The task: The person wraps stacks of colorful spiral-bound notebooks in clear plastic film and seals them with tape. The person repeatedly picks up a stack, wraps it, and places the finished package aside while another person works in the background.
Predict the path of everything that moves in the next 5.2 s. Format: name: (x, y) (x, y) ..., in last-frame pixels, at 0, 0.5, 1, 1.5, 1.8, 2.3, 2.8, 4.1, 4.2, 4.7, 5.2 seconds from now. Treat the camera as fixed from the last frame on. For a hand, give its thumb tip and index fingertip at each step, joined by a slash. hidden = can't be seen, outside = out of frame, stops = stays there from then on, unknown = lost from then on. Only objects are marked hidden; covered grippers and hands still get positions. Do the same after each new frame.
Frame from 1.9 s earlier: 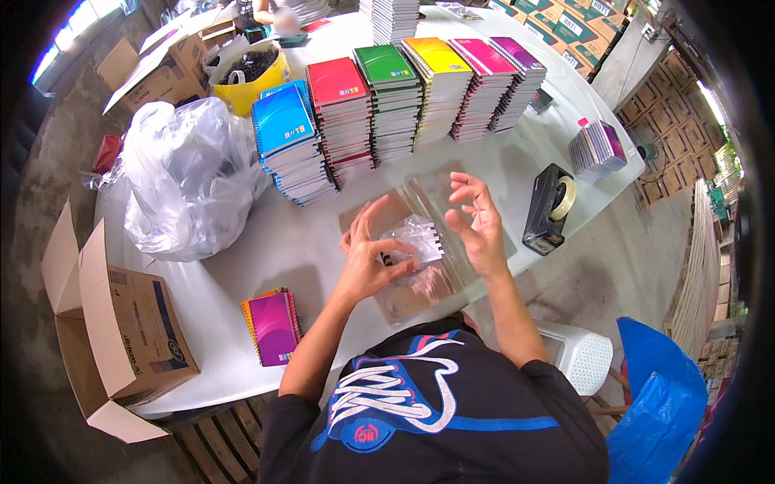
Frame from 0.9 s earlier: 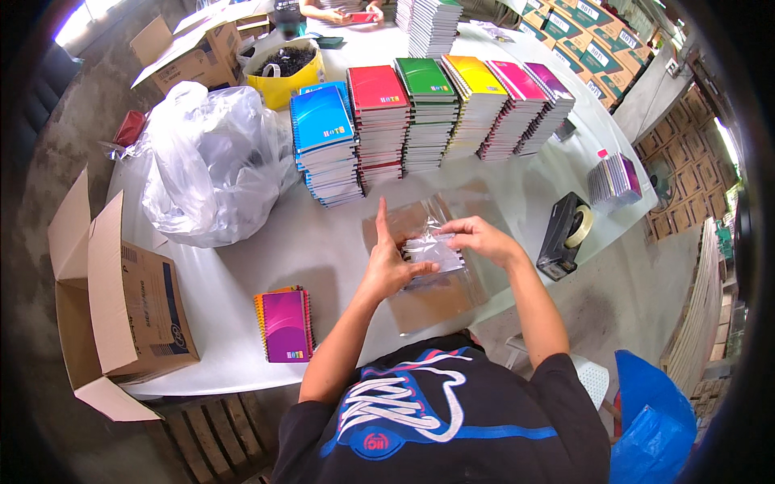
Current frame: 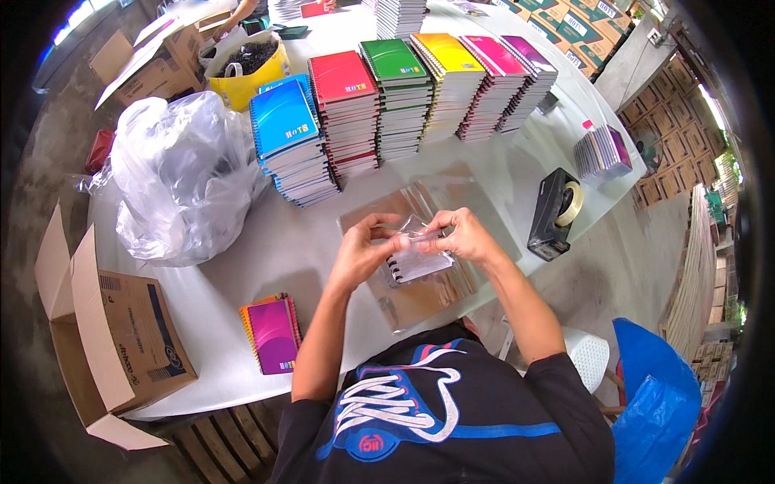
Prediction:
plastic-wrapped notebook pack with purple cover: (418, 258) (416, 257) (413, 257) (413, 254) (415, 257) (413, 259) (412, 261) (601, 140) (607, 142) (620, 143) (620, 143)
small notebook stack with purple and blue covers: (272, 334) (272, 334) (272, 334) (272, 334) (272, 334) (272, 334) (272, 334) (272, 334) (272, 334) (272, 334) (287, 321)
left hand: (408, 239)/(399, 236) (407, 252)/(409, 230) (403, 278)/(417, 263) (404, 276)/(415, 262) (403, 281)/(419, 264) (403, 282)/(408, 260) (407, 290)/(418, 250) (691, 349)/(724, 275) (692, 339)/(719, 271) (388, 303)/(313, 280) (294, 325)/(273, 318)
right hand: (420, 250)/(420, 236) (419, 250)/(423, 245) (490, 262)/(486, 248) (564, 225)/(555, 230) (563, 268)/(559, 256) (467, 268)/(456, 280) (416, 274)/(421, 295) (622, 141)/(618, 132) (626, 142)/(620, 134) (613, 150)/(607, 128) (296, 321)/(291, 318)

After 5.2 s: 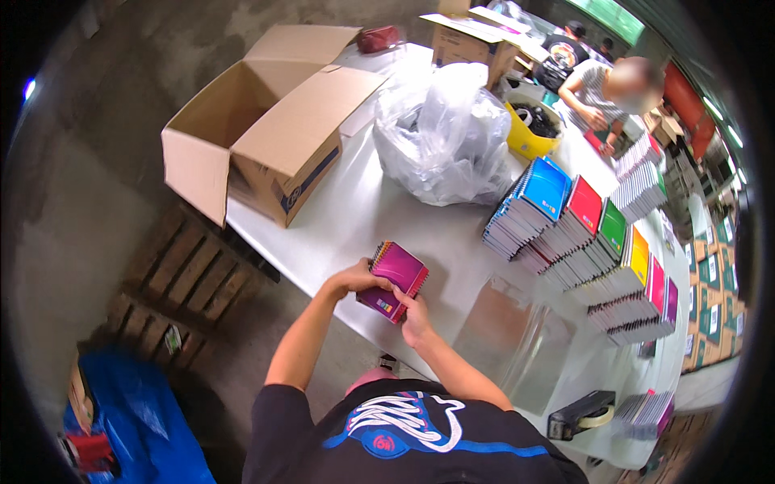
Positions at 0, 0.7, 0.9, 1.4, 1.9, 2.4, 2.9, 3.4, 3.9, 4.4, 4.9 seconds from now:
small notebook stack with purple and blue covers: (394, 281) (498, 345) (528, 369) (530, 365) (537, 351) (528, 345) (527, 345) (530, 336) (522, 337) (526, 333) (523, 340)
left hand: (395, 287)/(376, 267) (471, 334)/(473, 331) (499, 304)/(494, 286) (512, 384)/(519, 328) (530, 360)/(515, 326) (481, 342)/(474, 313) (480, 344)/(480, 316) (487, 343)/(498, 302) (482, 334)/(497, 299) (510, 355)/(527, 309) (527, 340)/(529, 299)
right hand: (397, 287)/(392, 283) (474, 372)/(494, 346) (504, 388)/(541, 355) (507, 384)/(537, 345) (529, 366)/(537, 338) (529, 347)/(518, 343) (526, 346)/(516, 341) (528, 338)/(518, 333) (520, 337)/(515, 333) (515, 339)/(535, 327) (511, 339)/(539, 329)

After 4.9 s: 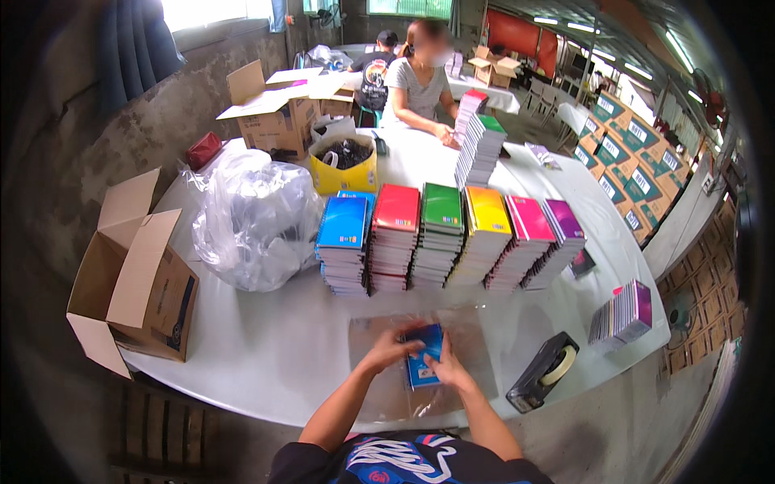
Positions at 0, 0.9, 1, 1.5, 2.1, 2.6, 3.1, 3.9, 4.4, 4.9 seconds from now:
clear plastic film sheet: (426, 359) (433, 365) (434, 361) (442, 361) (422, 370) (420, 369) (421, 369) (417, 371) (417, 363) (417, 363)
left hand: (426, 354)/(413, 315) (420, 380)/(420, 351) (420, 378)/(419, 351) (425, 377)/(428, 348) (417, 378)/(432, 353) (422, 379)/(430, 355) (428, 379)/(419, 344) (419, 366)/(418, 346) (417, 365)/(418, 338) (420, 366)/(420, 339)
right hand: (421, 358)/(447, 331) (463, 377)/(482, 363) (457, 383)/(472, 362) (480, 359)/(485, 355) (438, 377)/(438, 360) (440, 351)/(407, 328) (439, 357)/(432, 354) (426, 370)/(414, 332) (537, 402)/(549, 406) (551, 405)/(546, 403)

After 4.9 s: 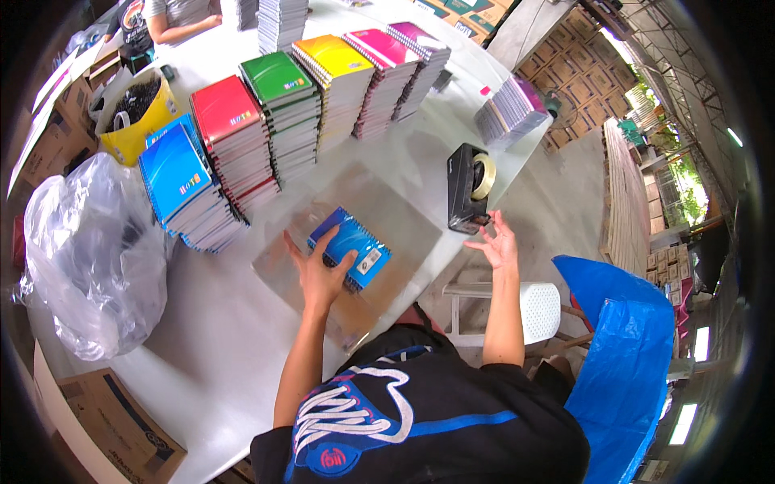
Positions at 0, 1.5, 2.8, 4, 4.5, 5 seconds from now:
small notebook stack with purple and blue covers: (349, 249) (354, 251) (361, 249) stops
clear plastic film sheet: (349, 254) (362, 264) (363, 256) (351, 250) (363, 252) (362, 253)
left hand: (354, 255)/(333, 229) (396, 280)/(321, 251) (352, 297)/(370, 259) (314, 211)/(320, 179) (356, 299)/(366, 244) (346, 299)/(368, 242)
right hand: (495, 215)/(487, 216) (369, 280)/(349, 213) (389, 271)/(384, 234) (383, 262)/(367, 252) (483, 210)/(485, 204) (485, 222)/(481, 222)

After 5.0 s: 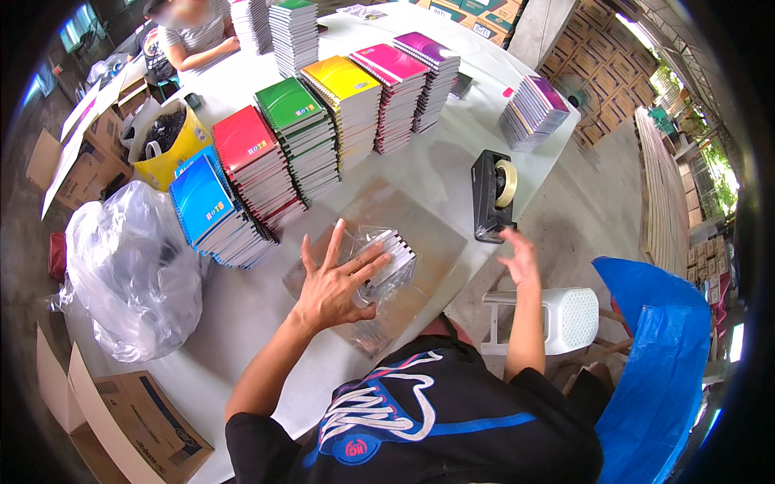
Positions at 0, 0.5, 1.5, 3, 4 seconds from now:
left hand: (368, 312)/(387, 257) (358, 323)/(391, 269) (385, 283)/(371, 273) (382, 281)/(383, 255) (383, 282)/(390, 261)
right hand: (511, 229)/(508, 230) (395, 245)/(377, 184) (401, 272)/(393, 260) (410, 264)/(394, 254) (516, 250)/(510, 243)

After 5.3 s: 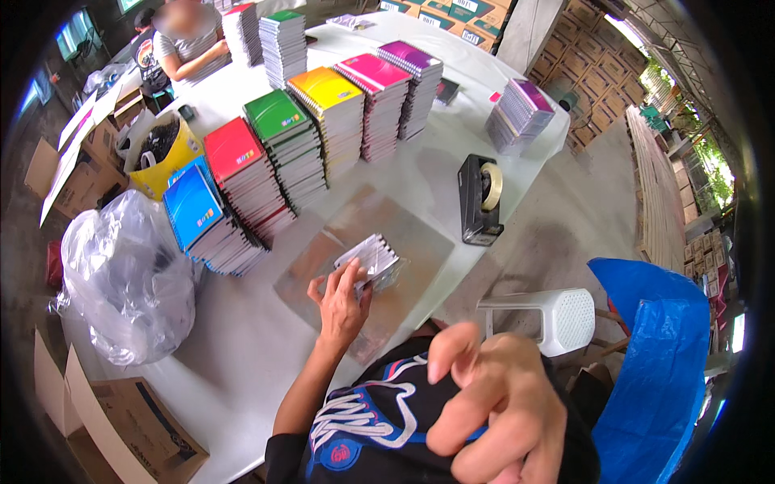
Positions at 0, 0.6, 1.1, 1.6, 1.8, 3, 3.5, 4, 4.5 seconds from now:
left hand: (366, 287)/(352, 259) (367, 287)/(351, 259) (367, 287)/(354, 258) (368, 289)/(353, 260) (370, 287)/(353, 260) (371, 300)/(362, 258) (378, 282)/(357, 256) (364, 282)/(347, 256) (381, 274)/(358, 211)
right hand: (477, 479)/(508, 455) outside (489, 476)/(506, 461) outside/(484, 473) outside/(462, 466) (375, 282)/(373, 293) (396, 293)/(384, 289) (433, 311)/(402, 298) (395, 336)/(367, 329)

